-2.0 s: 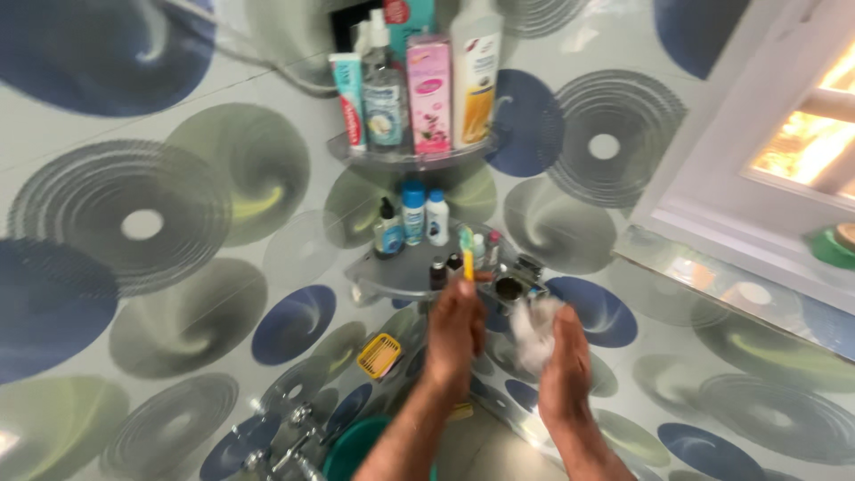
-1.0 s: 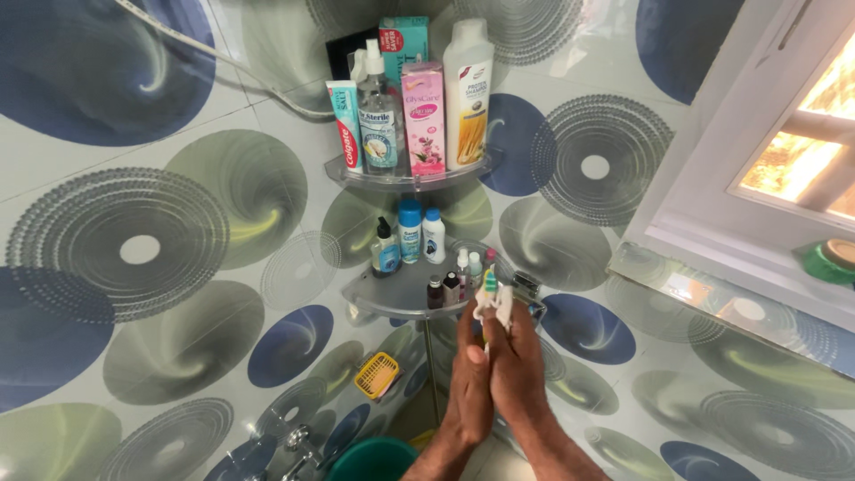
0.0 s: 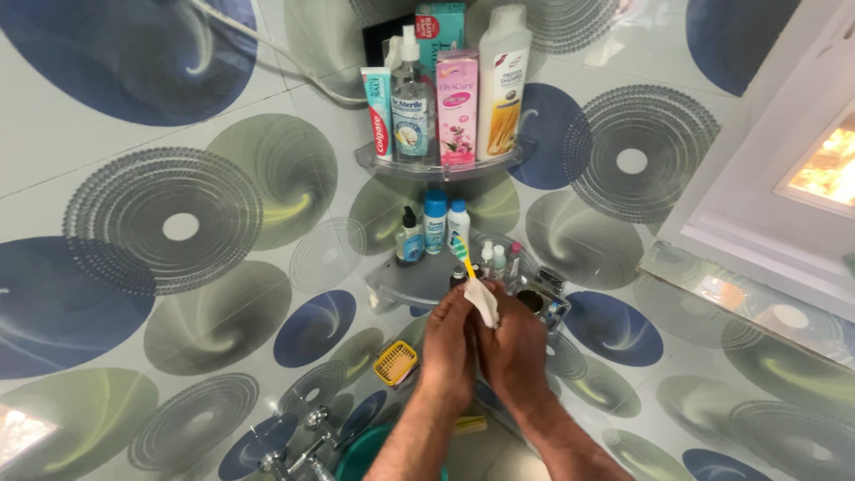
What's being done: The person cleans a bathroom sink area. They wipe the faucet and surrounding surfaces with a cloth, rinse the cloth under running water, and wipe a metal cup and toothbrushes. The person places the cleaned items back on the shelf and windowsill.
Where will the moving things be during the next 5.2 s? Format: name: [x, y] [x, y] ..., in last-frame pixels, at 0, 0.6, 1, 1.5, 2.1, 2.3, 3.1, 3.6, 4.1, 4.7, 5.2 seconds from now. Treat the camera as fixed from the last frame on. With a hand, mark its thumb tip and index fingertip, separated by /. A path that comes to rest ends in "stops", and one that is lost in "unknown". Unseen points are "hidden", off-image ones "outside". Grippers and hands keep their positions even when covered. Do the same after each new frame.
yellow-green toothbrush: [474, 283] [461, 311] [462, 305] [509, 336] [521, 354] [522, 341] [511, 350] [523, 354] [518, 302] [504, 290] [517, 321]
crumpled white tissue: [482, 302] [482, 348] [563, 340] [513, 320] [543, 342] [532, 330] [559, 309] [546, 305] [546, 285] [523, 313] [535, 304]
left hand: [469, 293]/[489, 287] [452, 295]/[463, 300] [445, 289]/[468, 300] [508, 343]/[530, 352] [516, 357]/[531, 384] [528, 356]/[536, 367] [502, 347]/[513, 386] [511, 340]/[505, 389] [519, 304]/[537, 341] [498, 303]/[532, 314] [527, 320]/[544, 334]
right hand: [480, 309]/[476, 286] [476, 356]/[464, 375] [570, 330]/[536, 336] [513, 323]/[492, 331] [528, 333]/[507, 336] [516, 327]/[498, 331] [546, 306]/[524, 282] [540, 296]/[518, 278] [552, 273]/[501, 276] [516, 328]/[516, 285] [533, 307]/[529, 299]

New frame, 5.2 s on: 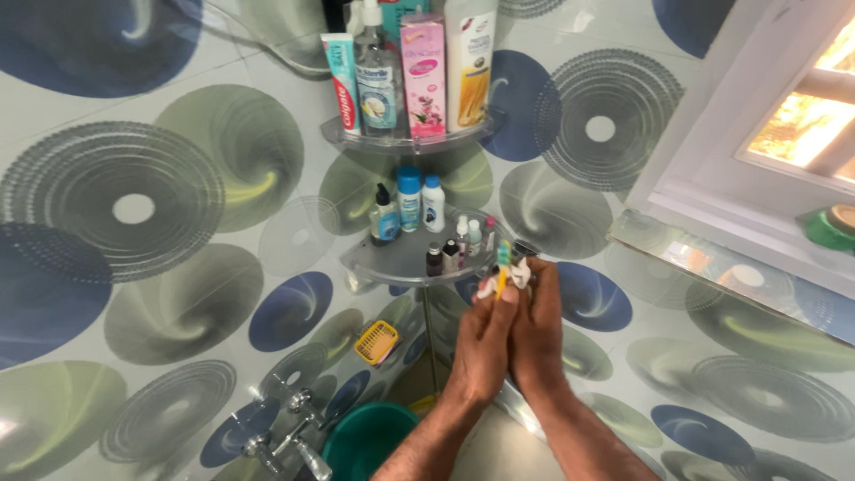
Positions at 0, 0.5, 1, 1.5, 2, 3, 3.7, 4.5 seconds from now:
yellow-green toothbrush: [498, 294] [497, 304] [518, 323] [558, 375] [508, 334] [512, 286] [517, 272] [503, 279]
crumpled white tissue: [516, 277] [495, 280] [525, 264] [623, 302] [584, 341] hidden [569, 313] [580, 305]
left hand: [507, 292]/[526, 307] [483, 284]/[502, 285] [508, 312]/[520, 339] [561, 368]/[556, 389] [505, 330]/[520, 343] [506, 277]/[520, 278] [514, 261]/[524, 265] [499, 270]/[510, 271]
right hand: [513, 280]/[510, 272] [507, 294]/[496, 280] [550, 261]/[525, 276] [631, 275]/[610, 291] [591, 331]/[578, 328] [539, 314]/[532, 305] [528, 322]/[519, 304] [539, 314]/[530, 305]

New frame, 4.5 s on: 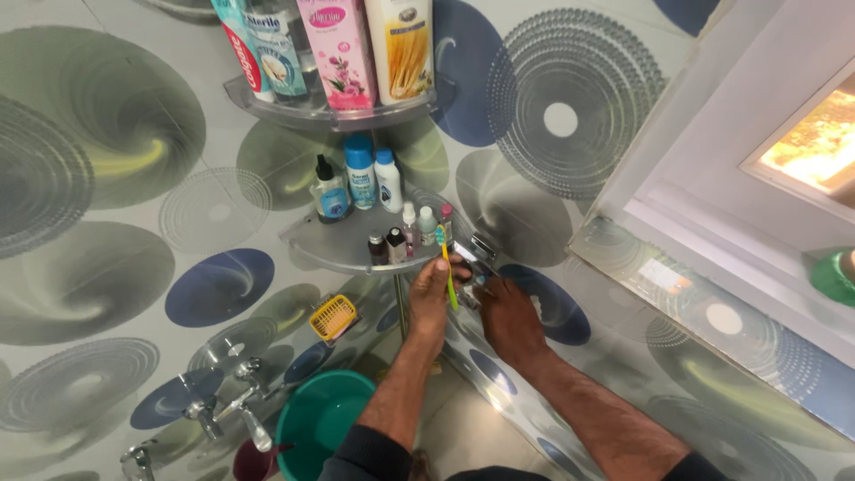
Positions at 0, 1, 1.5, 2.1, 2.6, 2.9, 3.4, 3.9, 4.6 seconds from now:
yellow-green toothbrush: [449, 271] [443, 270] [443, 269] [446, 268] [452, 253] [446, 249] [477, 258] [470, 265] [489, 263]
crumpled white tissue: [534, 307] hidden hidden hidden [458, 288] [460, 310] [465, 238] [509, 282] [507, 266]
left hand: [444, 261]/[460, 261] [436, 261]/[452, 260] [439, 260]/[453, 260] [436, 258]/[454, 258] [447, 252]/[461, 255] [433, 242]/[447, 242] [463, 265]/[483, 278] [468, 266]/[481, 269] [466, 269]/[473, 258]
right hand: [487, 312]/[479, 301] [474, 307]/[465, 300] [477, 305]/[469, 297] [469, 320]/[461, 302] [466, 288]/[463, 270] [481, 275]/[463, 299] [477, 251]/[455, 247] [513, 249]/[516, 240] [502, 242]/[501, 234]

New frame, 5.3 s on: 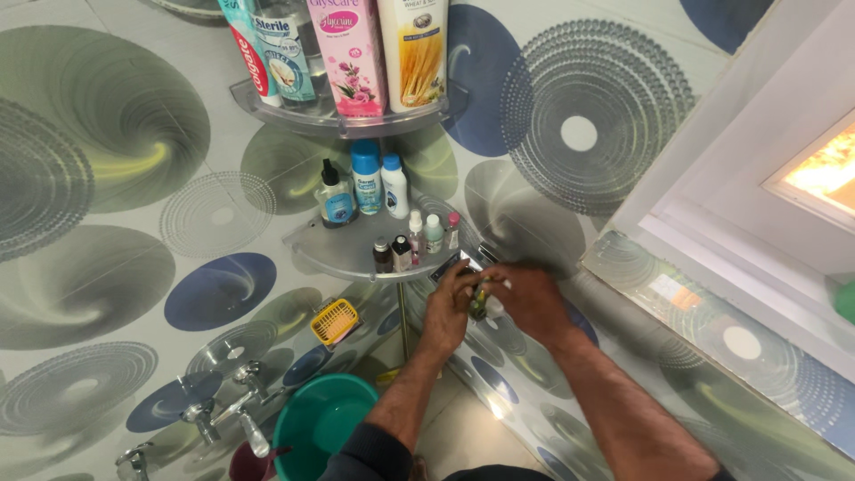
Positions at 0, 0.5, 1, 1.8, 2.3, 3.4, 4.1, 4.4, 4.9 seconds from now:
crumpled white tissue: [494, 307] [499, 307] [504, 306] [381, 338] [260, 369] outside hidden hidden hidden
left hand: [467, 288]/[469, 264] [466, 296]/[465, 264] [476, 299]/[470, 269] [472, 298]/[480, 271] [224, 379]/[241, 322] outside outside outside outside
right hand: [487, 287]/[483, 277] [483, 301]/[479, 290] [490, 305]/[489, 277] [508, 278]/[498, 278] [281, 397]/[264, 347] outside outside outside outside

